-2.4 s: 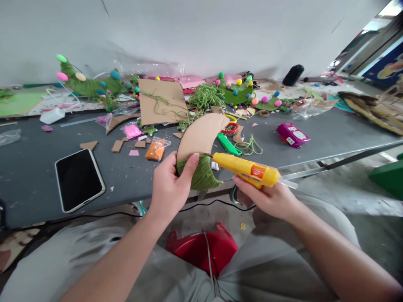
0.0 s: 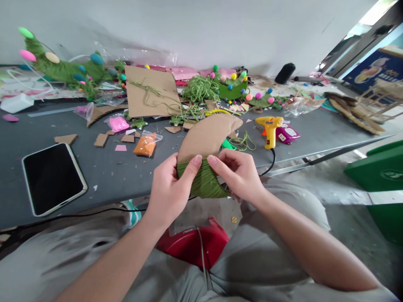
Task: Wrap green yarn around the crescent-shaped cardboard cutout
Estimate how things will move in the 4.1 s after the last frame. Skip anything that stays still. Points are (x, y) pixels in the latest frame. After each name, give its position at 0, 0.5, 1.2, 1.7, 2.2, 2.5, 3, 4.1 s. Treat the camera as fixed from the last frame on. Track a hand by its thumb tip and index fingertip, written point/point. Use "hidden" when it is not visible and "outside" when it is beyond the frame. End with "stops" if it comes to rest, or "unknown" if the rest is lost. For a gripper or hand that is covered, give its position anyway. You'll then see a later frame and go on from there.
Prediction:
crescent cardboard cutout partly wrapped in green yarn: (199, 154) (199, 154) (199, 155) (200, 154) (198, 154) (198, 155) (196, 156) (178, 154)
left hand: (202, 159)/(198, 161) (202, 159)/(197, 160) (201, 159)/(197, 159) (202, 159)/(198, 161) (200, 158)/(197, 160) (202, 159)/(198, 159) (200, 162)/(198, 156) (183, 154)/(185, 153)
right hand: (208, 161)/(222, 173) (209, 159)/(220, 172) (206, 163)/(220, 172) (208, 160)/(221, 171) (210, 161)/(219, 170) (206, 160)/(220, 171) (212, 158)/(219, 173) (193, 170)/(204, 177)

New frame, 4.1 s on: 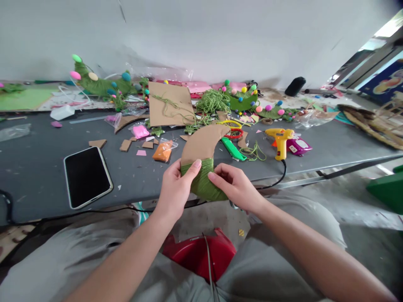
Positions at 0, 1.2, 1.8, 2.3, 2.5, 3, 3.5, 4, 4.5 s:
crescent cardboard cutout partly wrapped in green yarn: (198, 161) (190, 164) (191, 155) (193, 167) stops
tangled bundle of green yarn: (213, 102) (213, 102) (213, 102) (209, 100) (205, 93) (208, 124) (209, 130) (207, 128) (203, 130)
left hand: (201, 161)/(201, 160) (172, 159)/(177, 160) (184, 166)/(187, 164) (191, 159)/(194, 161) (195, 135)/(201, 138) (189, 136)/(193, 131) (186, 134)/(188, 126) (177, 128)/(176, 125) (144, 121)/(144, 112)
right hand: (208, 176)/(217, 183) (203, 171)/(211, 182) (217, 106)/(218, 111) (210, 82)/(212, 86) (208, 72)/(209, 79) (192, 245)/(195, 239) unknown

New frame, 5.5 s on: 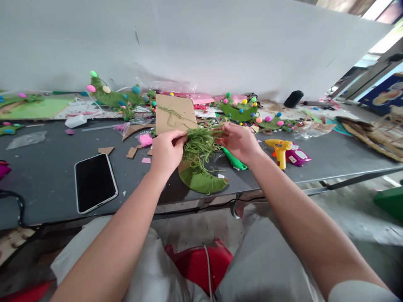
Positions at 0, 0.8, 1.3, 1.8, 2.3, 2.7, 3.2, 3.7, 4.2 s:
tangled bundle of green yarn: (200, 144) (207, 145) (217, 151) (199, 149) (195, 149) stops
left hand: (186, 138)/(189, 135) (139, 132)/(145, 127) (207, 150)/(209, 127) (178, 151)/(182, 150) (176, 146)/(180, 143) (175, 145)/(180, 141) (174, 144)/(179, 141) (175, 144)/(179, 141) (179, 143)/(180, 141)
right hand: (226, 125)/(227, 130) (232, 137)/(237, 142) (224, 132)/(223, 137) (296, 92)/(282, 103) unknown

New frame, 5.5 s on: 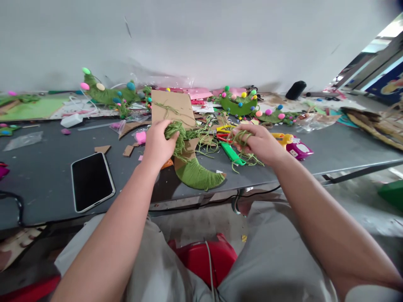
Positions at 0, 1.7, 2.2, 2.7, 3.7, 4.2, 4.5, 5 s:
tangled bundle of green yarn: (181, 137) (135, 109) (149, 115) (187, 136) (196, 142) (208, 151) (205, 146) (200, 146)
left hand: (176, 133)/(175, 124) (137, 111)/(125, 95) (151, 114)/(144, 102) (191, 133)/(186, 125) (171, 133)/(162, 122) (206, 147)/(209, 146) (193, 142)/(194, 143) (188, 137)/(189, 138)
right hand: (234, 134)/(236, 139) (288, 62)/(280, 63) (258, 143)/(255, 140) (247, 124)/(248, 126) (232, 143)/(230, 136) (218, 145)/(218, 142) (226, 138)/(229, 138) (240, 142)/(233, 134)

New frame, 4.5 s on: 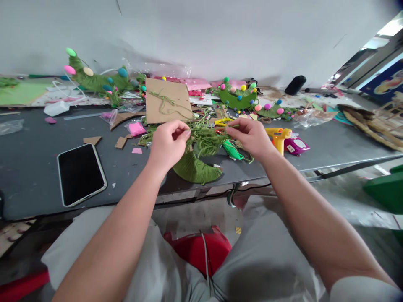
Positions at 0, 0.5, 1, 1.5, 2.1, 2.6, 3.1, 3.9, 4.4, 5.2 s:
left hand: (190, 134)/(191, 135) (184, 129)/(186, 130) (194, 141)/(202, 118) (193, 136)/(194, 135) (184, 134)/(186, 132) (188, 138)/(190, 134) (191, 136)/(194, 133) (186, 135)/(188, 132) (179, 136)/(182, 132) (193, 136)/(190, 131)
right hand: (224, 131)/(227, 131) (238, 136)/(232, 127) (207, 137)/(207, 139) (241, 109)/(239, 125) (236, 137)/(239, 140) (234, 120)/(236, 131) (236, 113)/(229, 124) (287, 78)/(277, 96) (337, 80)/(328, 82) (247, 135)/(242, 131)

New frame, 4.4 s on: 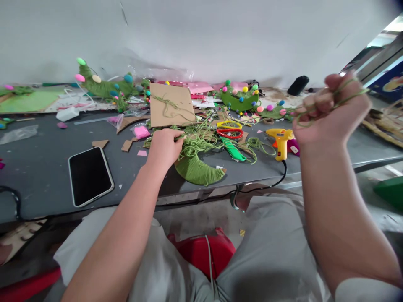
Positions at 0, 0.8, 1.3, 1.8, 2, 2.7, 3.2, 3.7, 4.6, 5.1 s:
tangled bundle of green yarn: (198, 139) (201, 139) (202, 142) (203, 146) (204, 146) (203, 144) stops
left hand: (182, 138)/(185, 135) (196, 138)/(193, 133) (205, 147)/(205, 138) (205, 145)/(207, 140) (203, 147)/(205, 141) (194, 145)/(199, 140) (181, 140)/(186, 138) (180, 141)/(183, 137) (205, 149)/(205, 151) (202, 149)/(204, 147)
right hand: (339, 81)/(328, 84) (249, 136)/(244, 132) (208, 146)/(207, 142) (210, 142)/(205, 142) (210, 141)/(207, 143) (215, 138)/(216, 141) (226, 132)/(228, 136) (226, 135)/(228, 138) (215, 142)/(218, 146) (210, 159)/(221, 162)

